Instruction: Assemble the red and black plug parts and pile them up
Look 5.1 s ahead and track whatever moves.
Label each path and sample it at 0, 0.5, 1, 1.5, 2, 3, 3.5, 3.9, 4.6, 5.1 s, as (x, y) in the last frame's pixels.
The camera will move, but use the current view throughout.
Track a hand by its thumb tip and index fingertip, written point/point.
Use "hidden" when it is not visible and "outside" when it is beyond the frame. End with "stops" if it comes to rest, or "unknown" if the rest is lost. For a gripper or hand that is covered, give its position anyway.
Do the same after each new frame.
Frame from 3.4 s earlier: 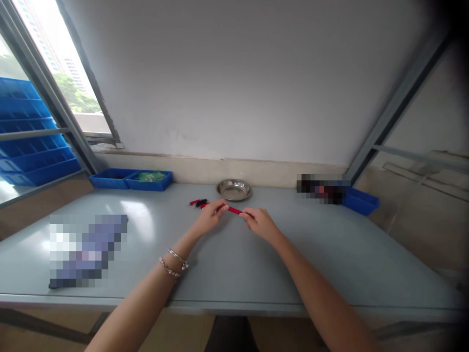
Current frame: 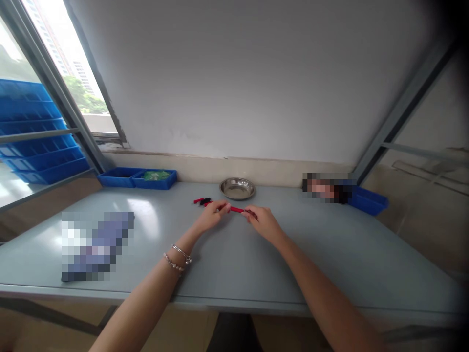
red plug: (237, 209) (236, 211) (236, 210) (214, 191) (194, 197) (196, 199) hidden hidden hidden (196, 198)
red plug: (207, 204) (207, 204) (207, 204) (207, 204) (207, 204) (207, 204) (207, 204) (207, 204) (212, 204) (238, 207)
small metal plug pin: hidden hidden hidden hidden hidden hidden hidden (261, 210) (258, 208) (248, 210)
left hand: (231, 206)/(227, 215) (231, 205)/(223, 217) (231, 205)/(226, 216) (209, 191)/(209, 198) (187, 197)/(187, 199) (187, 202)/(192, 200) (204, 203)/(205, 202) (205, 206)/(204, 205) (209, 208)/(207, 211) (234, 214)/(233, 216)
right hand: (245, 213)/(242, 218) (245, 213)/(244, 222) (245, 213)/(244, 221) (245, 212)/(244, 215) (244, 214)/(243, 217) (244, 216)/(242, 219) (261, 205)/(258, 207) (261, 209)/(261, 211) (258, 211)/(258, 212) (246, 209)/(246, 208)

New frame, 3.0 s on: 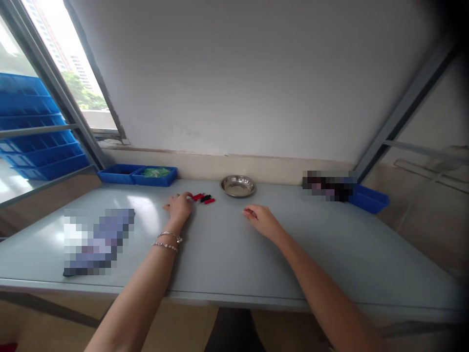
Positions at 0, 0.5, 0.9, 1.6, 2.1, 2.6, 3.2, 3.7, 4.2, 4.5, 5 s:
red plug: (210, 201) (210, 201) (210, 201) (213, 201) (239, 205) stops
small metal plug pin: hidden hidden (262, 207) (259, 206) (248, 207) stops
left hand: (187, 199)/(192, 197) (204, 200)/(205, 199) (206, 204)/(204, 202) (209, 205)/(207, 208) (234, 211)/(233, 213) (238, 214)/(238, 217) (237, 212)/(238, 217) (233, 207)/(236, 207) stops
right hand: (244, 213)/(242, 216) (262, 202)/(259, 205) (262, 207)/(261, 209) (258, 208)/(259, 209) (247, 206)/(247, 206) (248, 210)/(248, 208) (250, 212)/(250, 212) (246, 211)/(249, 214) (246, 208)/(247, 217) (247, 212)/(245, 213) (247, 210)/(245, 211)

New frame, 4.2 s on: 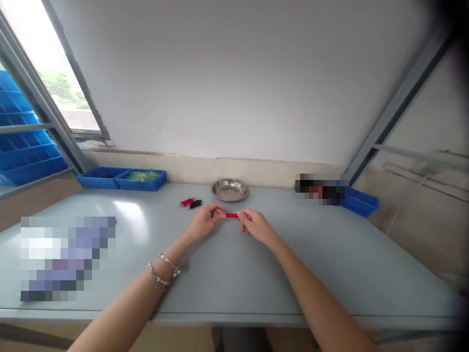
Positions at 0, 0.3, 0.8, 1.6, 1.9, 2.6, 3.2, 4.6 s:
red plug: (231, 215) (231, 214) (231, 214) (231, 215) (231, 216) (200, 193) (181, 200) (193, 205)
small metal plug pin: (240, 215) (241, 215) (241, 214) (240, 215) (240, 216) (209, 190) hidden hidden
left hand: (225, 215)/(225, 213) (225, 214)/(224, 213) (225, 213)/(224, 213) (225, 213)/(224, 214) (226, 213)/(224, 214) (194, 196)/(193, 196) (175, 201)/(175, 202) (195, 204)/(194, 205)
right hand: (238, 214)/(239, 223) (239, 218)/(237, 219) (239, 217)/(237, 218) (238, 218)/(237, 221) (239, 219)/(237, 224) (241, 221)/(239, 218) (257, 209)/(256, 211) (250, 217)/(250, 216)

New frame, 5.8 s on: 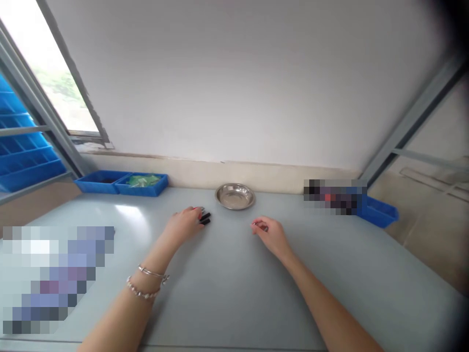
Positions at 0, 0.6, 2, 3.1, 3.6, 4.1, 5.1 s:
black plug: (206, 221) (210, 223) (245, 229) stops
small metal plug pin: (255, 224) (252, 224) (245, 227) stops
left hand: (200, 226)/(199, 222) (203, 226)/(201, 229) (224, 229)/(226, 231) stops
right hand: (253, 226)/(253, 227) (251, 227)/(249, 226) (244, 230)/(243, 227) (243, 227)/(245, 231) (244, 226)/(247, 239) (245, 226)/(247, 236) (244, 229)/(245, 235)

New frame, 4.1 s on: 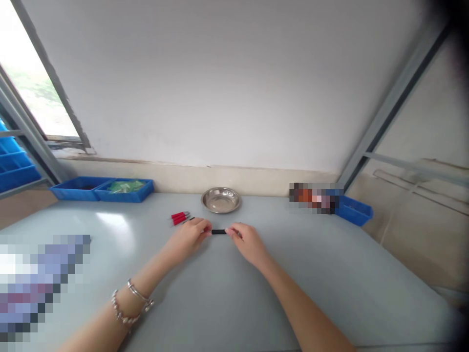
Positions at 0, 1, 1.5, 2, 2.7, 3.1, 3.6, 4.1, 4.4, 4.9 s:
black plug: (218, 232) (218, 232) (189, 206) (171, 211) (173, 216) stops
black plug: (190, 220) (190, 220) (190, 220) (190, 220) (190, 220) (190, 220) (189, 221) (206, 222) (217, 229) (218, 231)
small metal plug pin: (227, 231) (227, 231) (199, 200) (180, 207) (184, 212) hidden hidden hidden hidden hidden
small metal plug pin: (240, 225) (240, 225) (240, 225) (240, 225) (242, 226) (241, 222) (240, 220) (238, 223) (232, 226) (229, 230)
left hand: (207, 232)/(209, 234) (207, 232)/(209, 234) (183, 214)/(182, 215) (163, 215)/(163, 217) (164, 217)/(167, 218) (186, 221)/(182, 223) (184, 227)/(181, 228) (198, 226)/(199, 226) (208, 232)/(209, 232) (208, 233)/(210, 234)
right hand: (228, 230)/(230, 240) (226, 232)/(228, 239) (230, 230)/(232, 229) (244, 223)/(243, 221) (242, 228)/(241, 226) (241, 224)/(239, 224) (239, 222)/(239, 221) (235, 226)/(236, 224) (231, 229)/(230, 227) (228, 230)/(228, 228)

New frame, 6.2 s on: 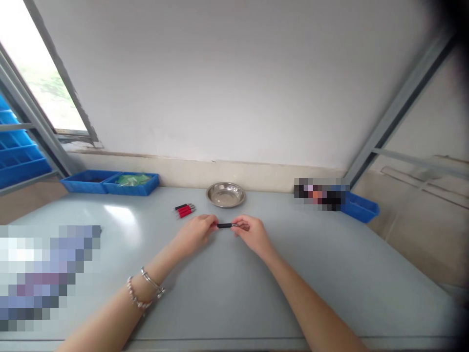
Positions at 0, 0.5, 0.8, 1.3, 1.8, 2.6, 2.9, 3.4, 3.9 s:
left hand: (215, 226)/(216, 228) (213, 227)/(216, 228) (215, 227)/(217, 228) (215, 226)/(217, 226) (215, 225)/(217, 226) (215, 225)/(217, 226) (215, 225)/(217, 227) (193, 208)/(192, 205) (189, 211)/(186, 207)
right hand: (234, 229)/(232, 225) (234, 229)/(230, 228) (233, 227)/(231, 229) (233, 229)/(231, 226) (232, 227)/(233, 228) (233, 227)/(233, 230) (234, 227)/(235, 234) stops

